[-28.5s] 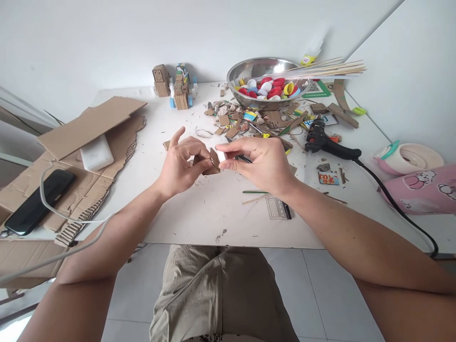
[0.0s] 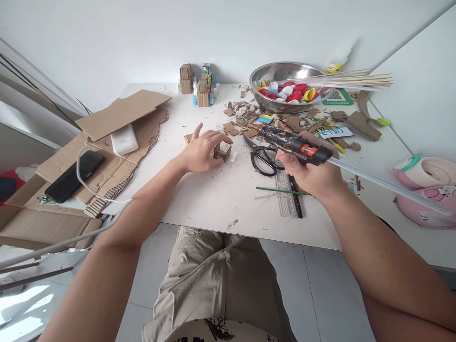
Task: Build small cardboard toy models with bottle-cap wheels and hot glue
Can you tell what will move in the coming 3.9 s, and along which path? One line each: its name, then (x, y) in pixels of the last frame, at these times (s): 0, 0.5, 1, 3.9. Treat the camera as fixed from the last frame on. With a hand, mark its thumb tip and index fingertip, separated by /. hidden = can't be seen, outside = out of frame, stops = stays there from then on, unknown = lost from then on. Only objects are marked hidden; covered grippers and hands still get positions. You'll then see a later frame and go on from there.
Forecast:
black hot glue gun: (294, 144) (294, 144) (288, 145) (334, 146)
left hand: (217, 161)/(230, 147) (216, 154)/(222, 148) (215, 155)/(226, 150) (149, 113)/(151, 114)

